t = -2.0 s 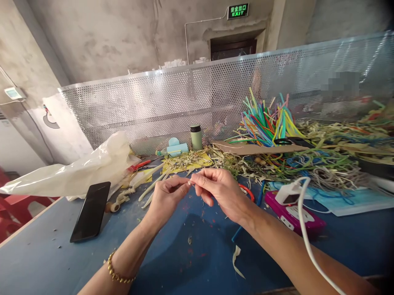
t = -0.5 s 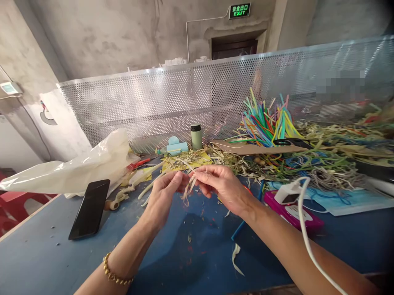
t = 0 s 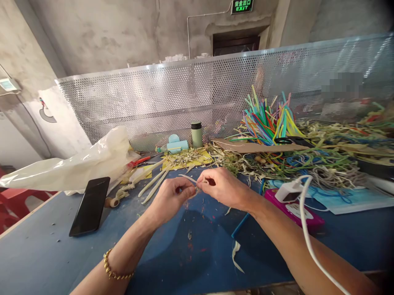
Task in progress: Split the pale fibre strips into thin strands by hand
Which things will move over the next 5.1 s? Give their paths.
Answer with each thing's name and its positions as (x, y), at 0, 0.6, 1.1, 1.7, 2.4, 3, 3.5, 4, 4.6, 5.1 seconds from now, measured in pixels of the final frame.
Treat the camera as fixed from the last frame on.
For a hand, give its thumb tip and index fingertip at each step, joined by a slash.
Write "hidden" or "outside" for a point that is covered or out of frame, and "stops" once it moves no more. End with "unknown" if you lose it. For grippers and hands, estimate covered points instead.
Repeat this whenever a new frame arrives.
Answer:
scissors with red and yellow handles: (219, 194) (219, 194) (219, 194) (219, 194) (219, 194) (219, 194) (219, 194) (227, 190) (221, 177) (210, 179)
thin split pale fibre strip: (192, 182) (193, 191) (189, 185) (192, 198) (171, 186) (168, 199) stops
short wide pale fibre piece: hidden hidden hidden hidden (192, 165) (194, 160) (187, 163) (194, 181) (173, 167) (170, 165)
left hand: (198, 188)/(194, 198) (204, 192)/(201, 200) (199, 184)/(198, 189) (203, 197)/(205, 203) (180, 186)/(181, 188) (174, 183)/(170, 190) (192, 168)/(192, 175) (196, 192)/(196, 193) (175, 171)/(172, 176) (173, 168)/(170, 173)
right hand: (200, 184)/(201, 190) (196, 188)/(196, 190) (195, 179)/(195, 184) (226, 143)/(227, 148) (189, 163)/(191, 160) (201, 157)/(202, 160) (196, 172)/(198, 178) (224, 190)/(226, 186) (217, 174)/(215, 175) (197, 180)/(200, 178)

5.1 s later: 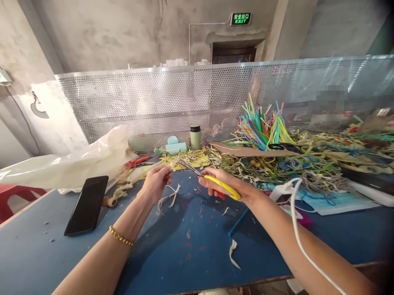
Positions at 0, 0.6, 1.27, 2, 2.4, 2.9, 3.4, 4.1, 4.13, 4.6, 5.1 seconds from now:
scissors with red and yellow handles: (211, 180) (209, 182) (222, 186) (235, 187) (235, 187) (235, 187) (223, 187) (214, 167) (213, 166) (199, 192) (199, 196)
short wide pale fibre piece: (172, 166) (180, 171) (180, 171) (192, 184) (194, 187) (194, 187) (193, 187) (179, 171) (178, 170) (169, 161) (179, 166)
left hand: (174, 168)/(171, 173) (182, 173)/(178, 177) (183, 173)/(177, 181) (190, 183)/(191, 183) (198, 186)/(194, 190) (199, 187)/(194, 192) (200, 188)/(196, 191) (182, 171)/(180, 171) (180, 170)/(178, 170) (170, 161)/(169, 164) (182, 165)/(180, 172)
right hand: (197, 181)/(200, 179) (193, 185)/(199, 181) (217, 179)/(218, 178) (196, 183)/(197, 189) (193, 180)/(196, 185) (208, 166)/(209, 172) (221, 188)/(221, 183) (211, 165)/(209, 166) (210, 164)/(209, 167) (179, 189)/(188, 187) (180, 190)/(185, 191)

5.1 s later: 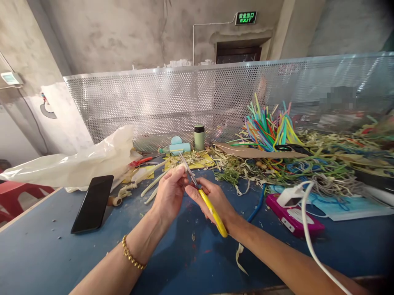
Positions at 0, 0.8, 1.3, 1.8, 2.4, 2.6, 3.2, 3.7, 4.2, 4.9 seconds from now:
scissors with red and yellow handles: (204, 197) (223, 181) (231, 186) stops
short wide pale fibre piece: (183, 167) (189, 177) (197, 191) (199, 206) (202, 205) stops
left hand: (186, 166)/(184, 173) (192, 181)/(193, 183) (198, 192)/(200, 197) (191, 213)/(201, 216) (198, 209)/(203, 216) (197, 210)/(203, 215) (199, 209)/(202, 216) (199, 209)/(201, 218) (199, 212)/(202, 216) (197, 211)/(199, 215)
right hand: (184, 191)/(190, 192) (221, 179)/(222, 175) (200, 192)/(200, 192) (202, 210)/(206, 216) (205, 209)/(206, 214) (206, 208)/(207, 213) (205, 208)/(206, 212) (206, 208)/(211, 216) (206, 210)/(209, 217) (208, 210)/(209, 213)

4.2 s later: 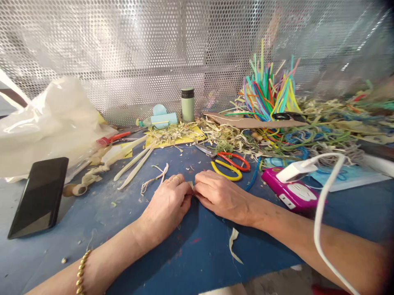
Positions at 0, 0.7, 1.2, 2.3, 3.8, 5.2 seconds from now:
right hand: (195, 192)/(200, 198) (198, 191)/(199, 194) (200, 185)/(198, 191) (199, 188)/(199, 191) (200, 189)/(200, 193) (195, 191)/(199, 196)

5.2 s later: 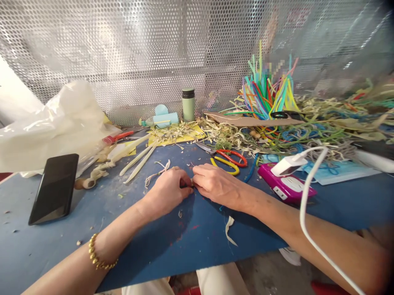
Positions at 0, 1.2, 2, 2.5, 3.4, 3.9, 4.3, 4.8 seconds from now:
right hand: (195, 184)/(199, 189) (198, 181)/(201, 186) (196, 183)/(196, 189) (196, 179)/(196, 183) (198, 176)/(199, 180) (195, 182)/(196, 186) (195, 181)/(196, 186) (196, 177)/(194, 180)

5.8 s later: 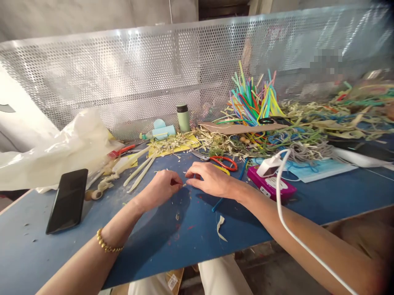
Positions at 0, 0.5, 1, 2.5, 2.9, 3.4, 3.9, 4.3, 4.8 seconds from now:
thin split pale fibre strip: (158, 172) (158, 172) (158, 172) (158, 172) (158, 172) (158, 172) (161, 179) (166, 164) (166, 162)
short wide pale fibre piece: (185, 184) (183, 187) (185, 181) (181, 164) (180, 165) (163, 154) (176, 160) (175, 158) (171, 168)
left hand: (179, 185)/(182, 189) (183, 185)/(180, 190) (181, 183)/(184, 188) (183, 165)/(183, 170) (178, 165)/(178, 169) (160, 152)/(163, 159) (159, 179)/(161, 182) (168, 166)/(167, 169) (169, 160)/(169, 160)
right hand: (187, 181)/(188, 180) (187, 183)/(190, 186) (186, 181)/(190, 184) (183, 167)/(187, 174) (181, 169)/(182, 173) (165, 156)/(168, 160) (179, 161)/(181, 165) (176, 159)/(178, 161) (174, 168)/(176, 172)

